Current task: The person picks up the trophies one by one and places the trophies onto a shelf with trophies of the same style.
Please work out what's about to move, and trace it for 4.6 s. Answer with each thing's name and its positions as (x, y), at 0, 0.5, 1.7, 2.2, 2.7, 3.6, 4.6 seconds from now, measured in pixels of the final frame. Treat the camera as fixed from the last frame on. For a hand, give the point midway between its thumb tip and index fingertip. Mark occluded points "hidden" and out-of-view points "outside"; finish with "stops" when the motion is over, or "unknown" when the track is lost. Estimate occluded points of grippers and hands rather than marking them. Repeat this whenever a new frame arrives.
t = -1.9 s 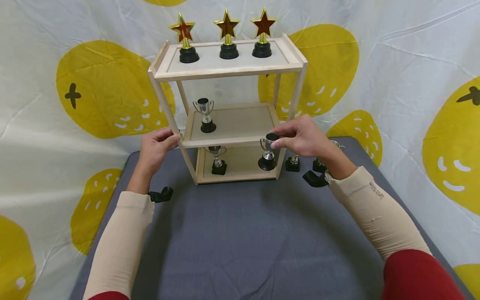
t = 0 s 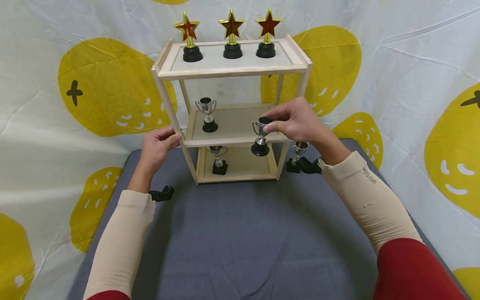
silver cup trophy with round black base: (262, 137) (258, 134) (253, 127) (250, 125) (248, 123) (246, 120) (247, 115)
right hand: (267, 125) (264, 122) (258, 114) (254, 113) (252, 112) (249, 108) (250, 101)

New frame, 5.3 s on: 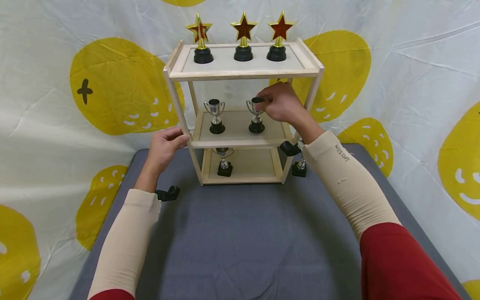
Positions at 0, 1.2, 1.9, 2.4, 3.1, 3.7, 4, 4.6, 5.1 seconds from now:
right hand: (260, 101) (261, 103) (261, 103) (260, 104) (263, 97) (278, 115) (290, 124) (314, 137) (338, 141)

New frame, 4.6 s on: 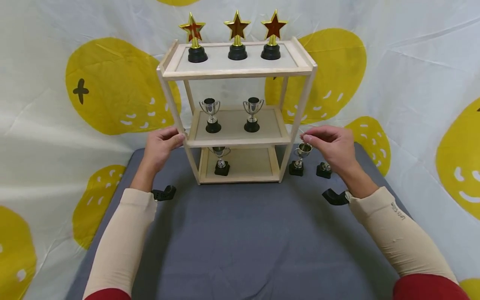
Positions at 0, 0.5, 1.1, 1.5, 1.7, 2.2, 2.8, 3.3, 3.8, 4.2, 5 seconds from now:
right hand: (309, 136) (334, 140) (346, 143) (342, 147) (338, 149) (339, 148) (341, 149) (341, 148) (343, 150) (340, 152) (336, 156)

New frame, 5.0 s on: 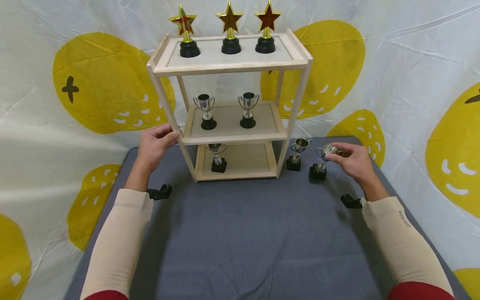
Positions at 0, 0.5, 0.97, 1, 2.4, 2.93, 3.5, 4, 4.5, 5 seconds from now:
silver cup trophy with square black base: (323, 163) (321, 163) (319, 165) (318, 165) (305, 173) (299, 174) (291, 175) (287, 174) (280, 174) (274, 173)
right hand: (334, 151) (330, 152) (327, 153) (327, 153) (315, 162) (308, 164) (300, 165) (295, 164) (288, 165) (282, 163)

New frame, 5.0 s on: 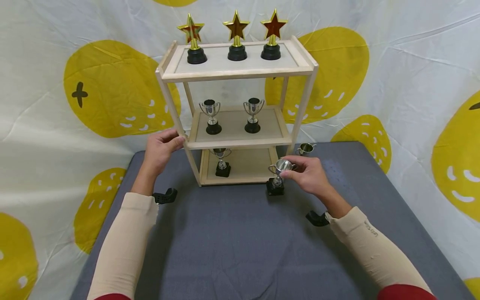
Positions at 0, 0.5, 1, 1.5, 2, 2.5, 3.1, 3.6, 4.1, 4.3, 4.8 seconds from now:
silver cup trophy with square black base: (279, 178) (273, 176) (267, 172) (262, 171) (259, 169) (256, 168) (253, 167) (252, 165) (250, 164) (249, 163) (246, 161)
right hand: (287, 167) (280, 164) (274, 163) (269, 161) (265, 160) (262, 159) (260, 156) (257, 154) (254, 152) (253, 151) (251, 147)

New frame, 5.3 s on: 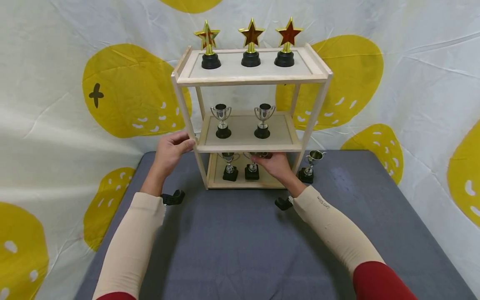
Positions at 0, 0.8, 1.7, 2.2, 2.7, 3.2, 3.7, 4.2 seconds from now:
right hand: (260, 148) (259, 146) (259, 146) (258, 148) (262, 151) (275, 162) (296, 169) (315, 171)

